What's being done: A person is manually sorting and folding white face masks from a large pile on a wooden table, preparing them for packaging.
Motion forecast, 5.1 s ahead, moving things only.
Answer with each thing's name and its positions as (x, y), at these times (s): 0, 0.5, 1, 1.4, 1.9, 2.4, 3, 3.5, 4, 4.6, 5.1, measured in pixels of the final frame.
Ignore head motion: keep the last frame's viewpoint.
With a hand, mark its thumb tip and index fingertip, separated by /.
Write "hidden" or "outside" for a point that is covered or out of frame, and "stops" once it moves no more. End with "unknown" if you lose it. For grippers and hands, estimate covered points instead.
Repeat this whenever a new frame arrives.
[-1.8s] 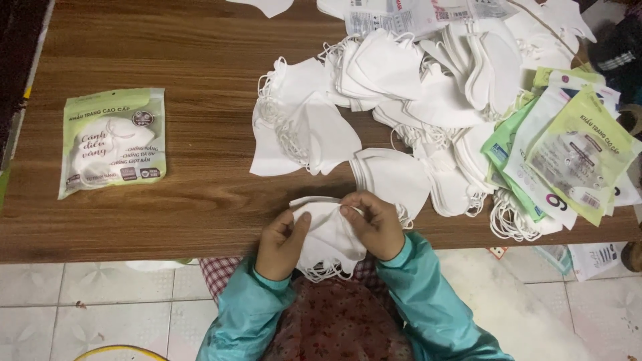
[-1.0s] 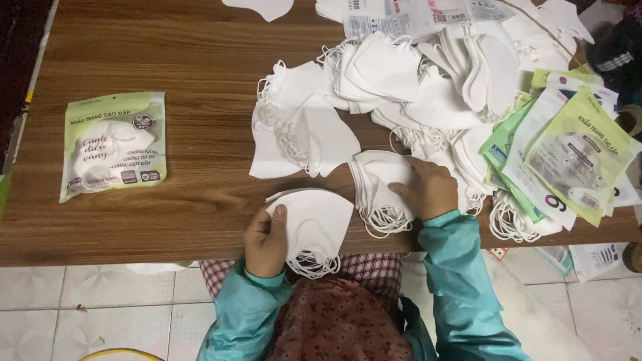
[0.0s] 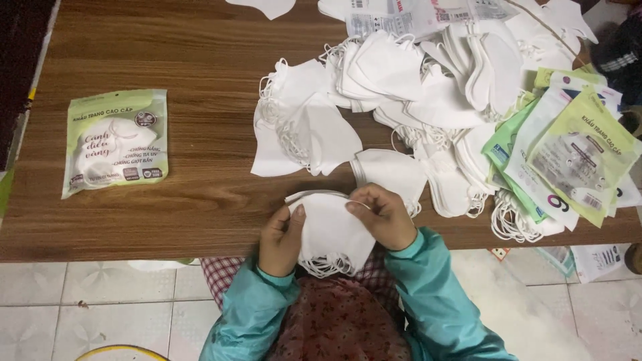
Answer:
stack of white face masks: (327, 231) (329, 231) (325, 228) (322, 226) (319, 226) (322, 226) (296, 227) (301, 236) (310, 236) (322, 229) (343, 221)
white face mask: (393, 172) (393, 172) (393, 172) (390, 180) (356, 228) hidden hidden hidden hidden hidden hidden
white face mask: hidden hidden hidden hidden hidden hidden hidden hidden (317, 138) (371, 158) (352, 215)
left hand: (300, 209)/(307, 204) (299, 214)/(305, 207) (293, 211)/(299, 205) (292, 211)/(296, 201) (305, 208)/(314, 197) (293, 208)/(295, 203) (261, 215)/(264, 208) (273, 223)/(273, 212) (283, 222)/(282, 211) (297, 207)/(302, 205) (312, 194)/(326, 196)
right hand: (349, 208)/(350, 202) (357, 196)/(361, 191) (385, 181)/(401, 145) (408, 167)/(409, 160) (363, 204)/(366, 190) (333, 145)/(351, 120) (329, 142)/(331, 121) (366, 113)/(346, 94) (324, 155)/(338, 125) (397, 147)/(395, 131) (375, 194)/(375, 185)

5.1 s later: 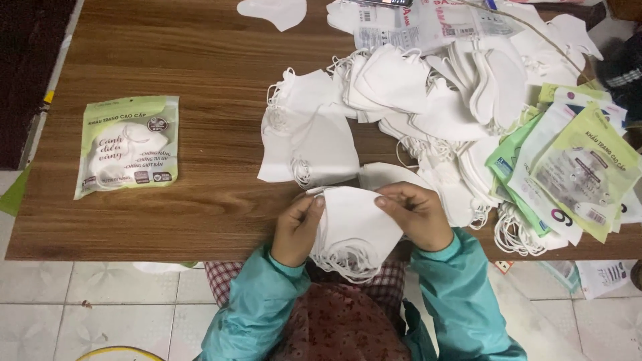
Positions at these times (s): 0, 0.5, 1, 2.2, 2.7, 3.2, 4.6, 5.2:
stack of white face masks: (348, 230) (347, 233) (336, 235) (419, 196) (412, 203) (337, 220) (334, 269) (330, 250)
left hand: (319, 202)/(332, 204) (321, 205)/(334, 208) (309, 204)/(324, 213) (398, 171)/(397, 169) (379, 184)/(391, 176) (299, 209)/(313, 198) (321, 248)/(330, 241) (315, 242)/(282, 208)
right hand: (380, 203)/(380, 194) (375, 211)/(374, 211) (369, 214)/(369, 214) (445, 173)/(451, 168) (433, 196)/(454, 178) (383, 209)/(382, 203) (339, 242)/(339, 234) (344, 245)/(347, 222)

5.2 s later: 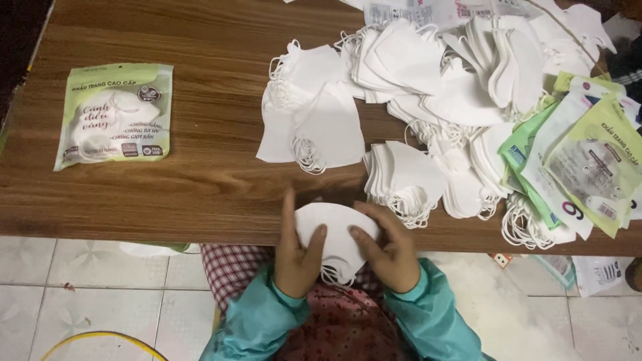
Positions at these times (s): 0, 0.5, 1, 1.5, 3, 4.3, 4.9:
stack of white face masks: (336, 236) (328, 231) (324, 224) (319, 225) (295, 222) (287, 222) (287, 223)
white face mask: (416, 174) (416, 174) (392, 180) (326, 222) hidden hidden hidden
white face mask: hidden hidden hidden (414, 177) (332, 242) hidden hidden
left hand: (321, 226)/(287, 189) (312, 222)/(318, 211) (311, 215)/(317, 205) (300, 215)/(307, 215) (252, 209)/(292, 213) (267, 209)/(263, 237) (264, 212)/(264, 238)
right hand: (350, 231)/(355, 207) (414, 192)/(419, 168) (413, 198)/(400, 175) (333, 255)/(335, 223) (368, 225)/(365, 220) (338, 160)/(371, 134) (339, 148)/(354, 141)

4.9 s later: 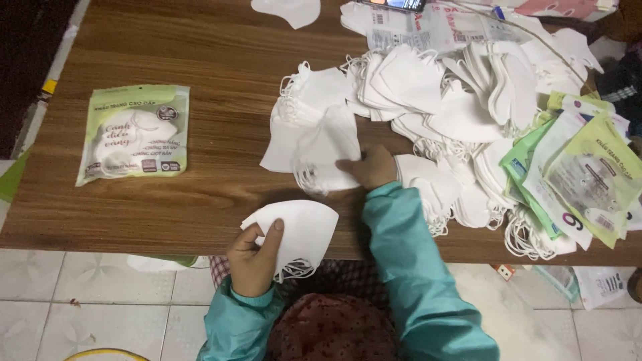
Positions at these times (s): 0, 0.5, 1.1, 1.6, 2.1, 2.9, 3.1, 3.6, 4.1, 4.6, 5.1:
stack of white face masks: (296, 234) (307, 234) (322, 221) (319, 217) (311, 221) (322, 220) stops
small pile of white face masks: (327, 152) (345, 158) stops
white face mask: hidden hidden (346, 155) (351, 153) (340, 209) hidden hidden hidden hidden hidden hidden
white face mask: hidden hidden hidden hidden (346, 152) (346, 152) (344, 150) (341, 187) hidden hidden hidden
left hand: (275, 223)/(274, 248) (292, 225)/(287, 243) (308, 213)/(306, 197) (304, 207)/(307, 199) (282, 202)/(306, 200) (298, 206)/(304, 202) stops
right hand: (342, 164)/(356, 158) (354, 165)/(367, 138) (354, 165)/(369, 136) (363, 161)/(372, 151) (348, 198)/(354, 187) (348, 171)/(367, 141) (353, 171)/(365, 151) (345, 196)/(359, 160) (320, 228)/(330, 186) (353, 165)/(371, 131) (366, 151)/(370, 138)

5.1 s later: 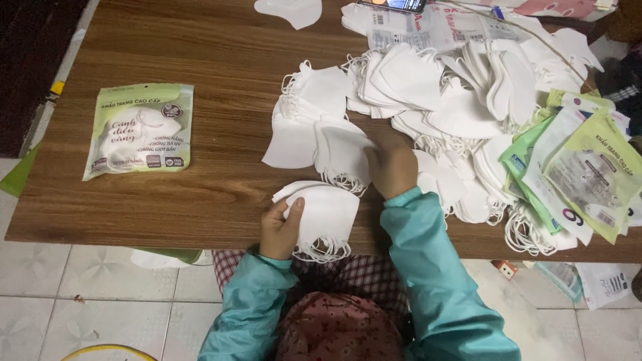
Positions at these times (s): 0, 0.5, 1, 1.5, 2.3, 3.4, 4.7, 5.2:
white face mask: (345, 149) (331, 212) hidden hidden hidden hidden hidden hidden
white face mask: hidden (346, 148) (346, 148) (342, 148) (327, 209) hidden hidden hidden
left hand: (298, 201)/(305, 199) (289, 200)/(301, 198) (296, 200)/(303, 196) (298, 202)/(305, 198) (284, 197)/(300, 199) (295, 201)/(305, 199) stops
right hand: (366, 147)/(370, 135) (346, 197)/(347, 186) (344, 172)/(344, 160) (349, 162)/(370, 134) (350, 193)/(352, 185) (354, 162)/(371, 136) (350, 158)/(360, 149) (350, 161)/(361, 149)

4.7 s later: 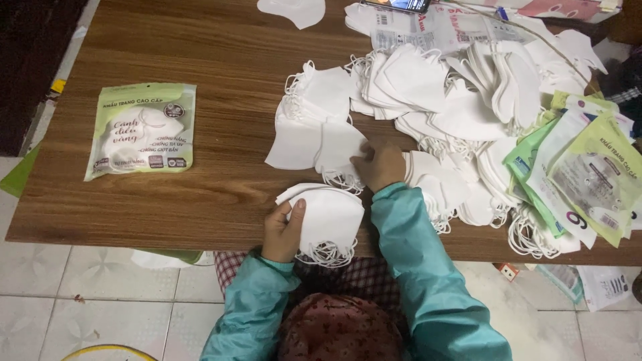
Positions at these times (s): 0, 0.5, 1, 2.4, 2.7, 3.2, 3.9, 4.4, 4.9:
stack of white face masks: (326, 220) (325, 220) (326, 218) (329, 224) (336, 228) (339, 209) (332, 238) (322, 218) (331, 218)
white face mask: (342, 149) (341, 149) (360, 144) hidden hidden hidden hidden hidden hidden
left hand: (298, 203)/(309, 200) (299, 203)/(309, 200) (298, 202)/(307, 200) (295, 228)/(306, 206) (307, 231)/(313, 200) (302, 227)/(307, 201) (326, 231)/(321, 213) (312, 209)/(309, 190) (321, 202)/(323, 189)
right hand: (354, 159)/(363, 149) (354, 161)/(364, 149) (369, 153)/(378, 141) (332, 243)/(350, 202) (340, 234)/(348, 210) (349, 221)/(361, 197) (339, 242)/(338, 208) (374, 216)/(356, 198) (360, 220)/(356, 196)

